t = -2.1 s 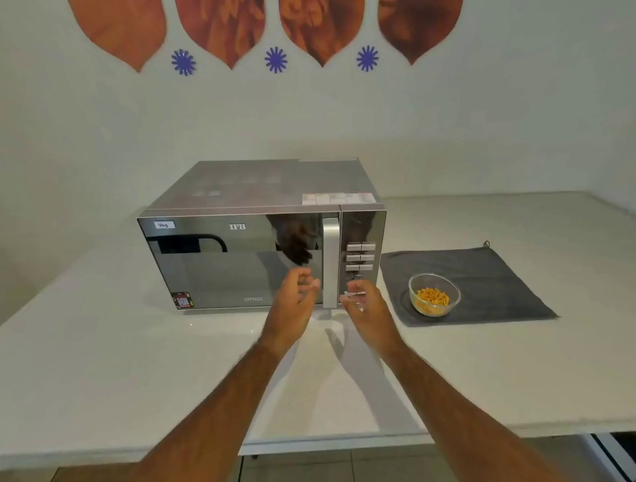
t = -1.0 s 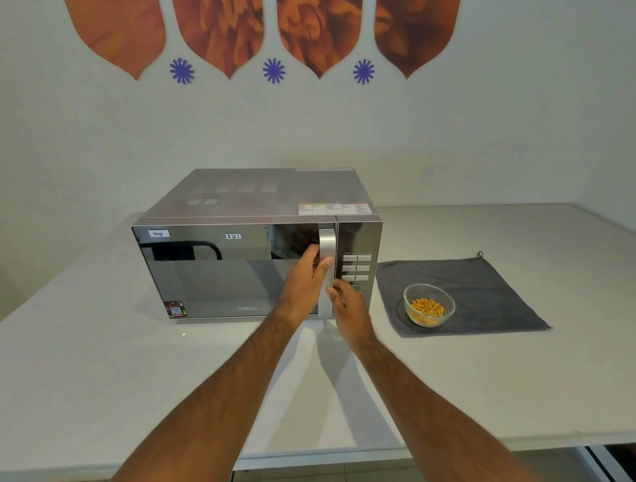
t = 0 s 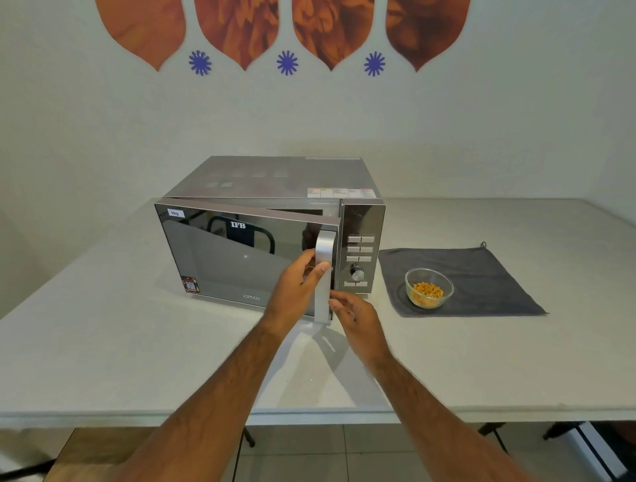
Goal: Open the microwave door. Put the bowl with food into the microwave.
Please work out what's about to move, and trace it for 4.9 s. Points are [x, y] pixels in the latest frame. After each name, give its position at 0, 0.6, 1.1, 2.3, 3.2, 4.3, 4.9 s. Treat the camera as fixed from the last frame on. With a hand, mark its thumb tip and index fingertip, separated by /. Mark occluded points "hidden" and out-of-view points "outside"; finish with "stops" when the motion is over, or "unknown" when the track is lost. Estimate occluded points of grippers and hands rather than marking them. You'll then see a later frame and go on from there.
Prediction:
mirrored microwave door with silver handle: [248, 260] [238, 269] [221, 284] [125, 320] [134, 309] stops
left hand: [327, 264]/[320, 251] [297, 299]/[297, 283] [226, 340]/[240, 324] outside/[0, 376] [247, 325]/[233, 294] [330, 334]/[315, 309] [392, 290]/[384, 289]
right hand: [332, 300]/[327, 294] [331, 347]/[333, 335] [309, 363]/[329, 331] [308, 367]/[327, 333] [308, 366]/[328, 333] [348, 325]/[357, 309] [432, 291]/[436, 292]

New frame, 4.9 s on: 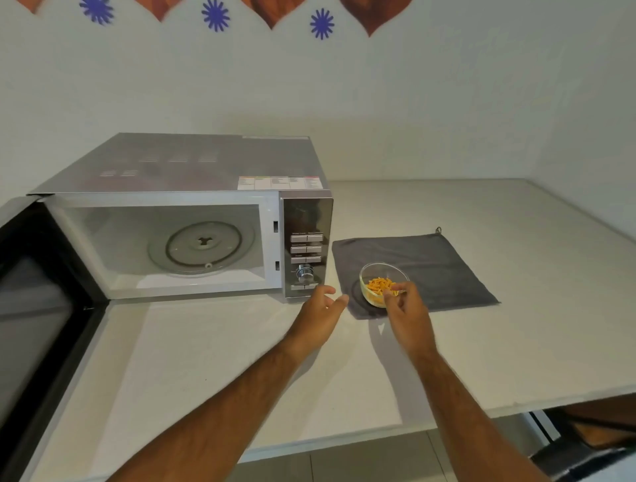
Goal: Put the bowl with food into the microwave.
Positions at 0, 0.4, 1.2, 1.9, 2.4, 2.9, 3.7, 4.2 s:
glass bowl of orange snacks: [383, 285] [384, 285] [379, 300] [316, 320] [239, 298] [197, 262] [199, 237] [198, 239]
left hand: [344, 294]/[336, 292] [371, 279]/[360, 284] [362, 296]/[361, 293] [296, 317]/[291, 312] [213, 300]/[213, 295] [170, 258]/[169, 255] [178, 238]/[181, 243] [178, 238]/[181, 243]
right hand: [388, 290]/[392, 292] [411, 282]/[408, 288] [401, 301]/[403, 306] [339, 320]/[346, 325] [264, 295]/[270, 300] [214, 255]/[220, 258] [215, 231]/[219, 230] [213, 235]/[219, 230]

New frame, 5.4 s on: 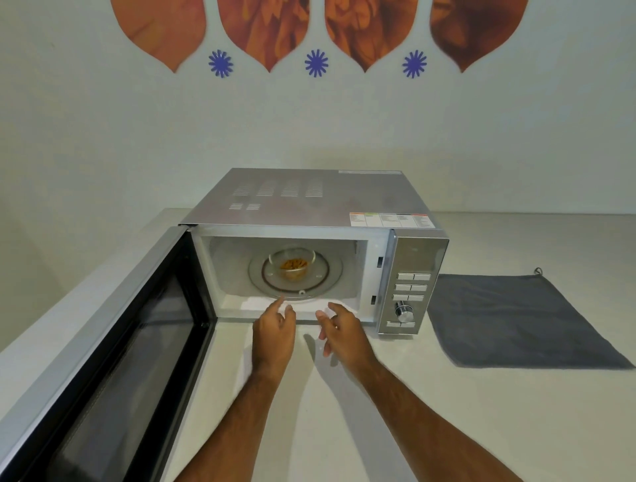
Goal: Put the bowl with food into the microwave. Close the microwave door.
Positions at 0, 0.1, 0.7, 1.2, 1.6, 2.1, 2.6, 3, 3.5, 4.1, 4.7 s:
mirrored microwave door with silver handle: [124, 353] [124, 353] [124, 353] [124, 353] [124, 353] [147, 364] [203, 351] [244, 330] [266, 304] [278, 285] [277, 283]
left hand: [288, 306]/[282, 298] [290, 320]/[285, 310] [314, 383]/[306, 358] [310, 362]/[305, 323] [91, 359]/[74, 345] outside/[36, 425] [112, 478]/[151, 457] [259, 435]/[286, 425] [364, 345]/[366, 348] [385, 290]/[387, 295] [386, 277]/[383, 273]
right hand: [320, 311]/[328, 303] [322, 323]/[331, 312] [334, 394]/[343, 370] [317, 417]/[345, 375] [315, 419]/[344, 375] [314, 419]/[343, 374] [321, 420]/[345, 374] [356, 390]/[371, 365] [398, 358]/[392, 368] [373, 342]/[370, 332] [376, 322]/[372, 316]

